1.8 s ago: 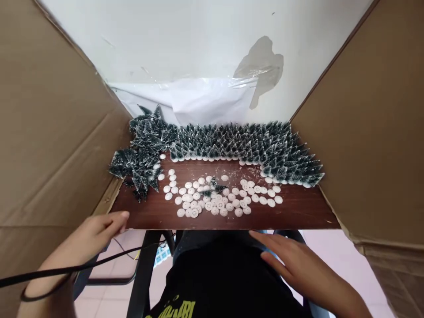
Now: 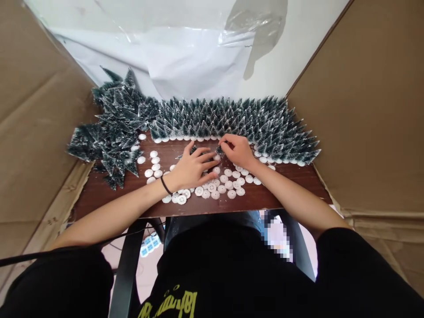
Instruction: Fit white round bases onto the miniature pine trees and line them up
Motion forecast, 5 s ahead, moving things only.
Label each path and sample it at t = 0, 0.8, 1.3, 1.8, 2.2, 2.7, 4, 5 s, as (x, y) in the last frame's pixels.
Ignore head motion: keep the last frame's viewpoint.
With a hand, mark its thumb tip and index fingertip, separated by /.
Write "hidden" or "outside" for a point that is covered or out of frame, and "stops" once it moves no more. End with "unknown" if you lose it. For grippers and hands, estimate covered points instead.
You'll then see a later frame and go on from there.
miniature snowy pine tree: (219, 150) (219, 151) (219, 154) (227, 138) (225, 138) (229, 136) (229, 136) hidden
white round base: (217, 158) (217, 158) (216, 158) (224, 145) hidden hidden hidden hidden
left hand: (218, 174)/(220, 164) (215, 171)/(220, 164) (215, 168)/(217, 165) (214, 166)/(216, 163) (215, 166)/(217, 164) (214, 166)/(216, 164) (193, 154)/(200, 151) (201, 160)/(200, 159)
right hand: (223, 144)/(218, 148) (221, 146)/(216, 150) (226, 152)/(218, 153) (228, 142)/(227, 141) (222, 146)/(222, 146) (223, 153)/(226, 147) (212, 153)/(208, 151) (212, 150)/(209, 149)

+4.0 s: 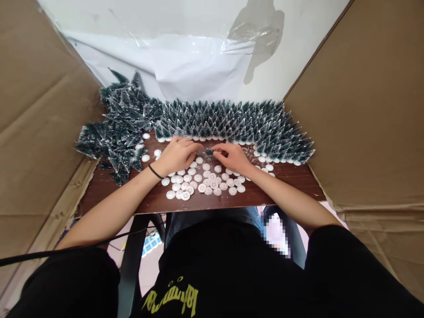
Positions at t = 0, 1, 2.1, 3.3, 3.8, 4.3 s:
miniature snowy pine tree: (209, 153) (211, 151) (212, 152) (210, 155) (209, 156) (218, 143)
white round base: (199, 161) (205, 159) (210, 159) (210, 160) (208, 160) (216, 152)
left hand: (195, 153)/(202, 150) (202, 159)/(201, 158) (205, 158)/(207, 158) (204, 158)/(205, 158) (203, 156)/(204, 160) (203, 155)/(207, 155)
right hand: (213, 152)/(209, 150) (213, 149)/(210, 148) (215, 146)/(211, 149) (211, 151)/(207, 153) (208, 154)/(204, 155) (216, 145)/(214, 139)

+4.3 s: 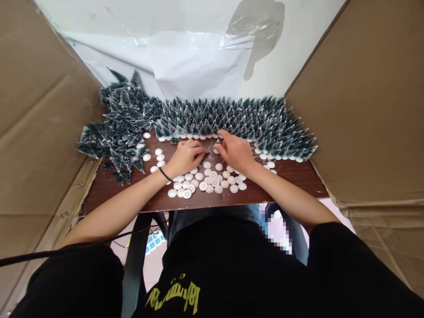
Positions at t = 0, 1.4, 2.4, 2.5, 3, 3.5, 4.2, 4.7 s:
miniature snowy pine tree: hidden hidden hidden hidden (209, 152) (213, 148) (214, 150) (218, 148)
white round base: (217, 150) (223, 141) (223, 141) (223, 141) (223, 141) hidden hidden hidden
left hand: (203, 153)/(208, 154) (197, 148)/(203, 148) (177, 144)/(181, 145) (179, 144)/(181, 146) (206, 158)/(208, 152) (210, 164)/(214, 157) (220, 187)/(229, 182) (213, 165)/(210, 163)
right hand: (216, 143)/(215, 137) (219, 150)/(221, 147) (218, 152)/(219, 147) (218, 152)/(219, 147) (208, 157)/(203, 146) (219, 146)/(216, 147) (222, 145)/(219, 146) (224, 143)/(218, 145)

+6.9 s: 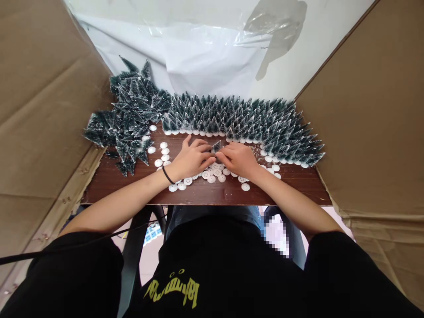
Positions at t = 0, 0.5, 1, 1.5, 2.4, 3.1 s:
miniature snowy pine tree: (217, 147) (220, 141) (222, 136) (223, 133) stops
white round base: (215, 155) (219, 147) (222, 140) stops
left hand: (215, 158)/(215, 158) (212, 156)/(214, 151) (212, 156)/(214, 152) (211, 155)/(214, 152) (194, 141)/(201, 144) (162, 137)/(161, 138)
right hand: (216, 153)/(220, 158) (216, 153)/(215, 148) (218, 150)/(219, 143) (218, 148)/(218, 141) (196, 188)/(185, 181) (197, 182)/(188, 172)

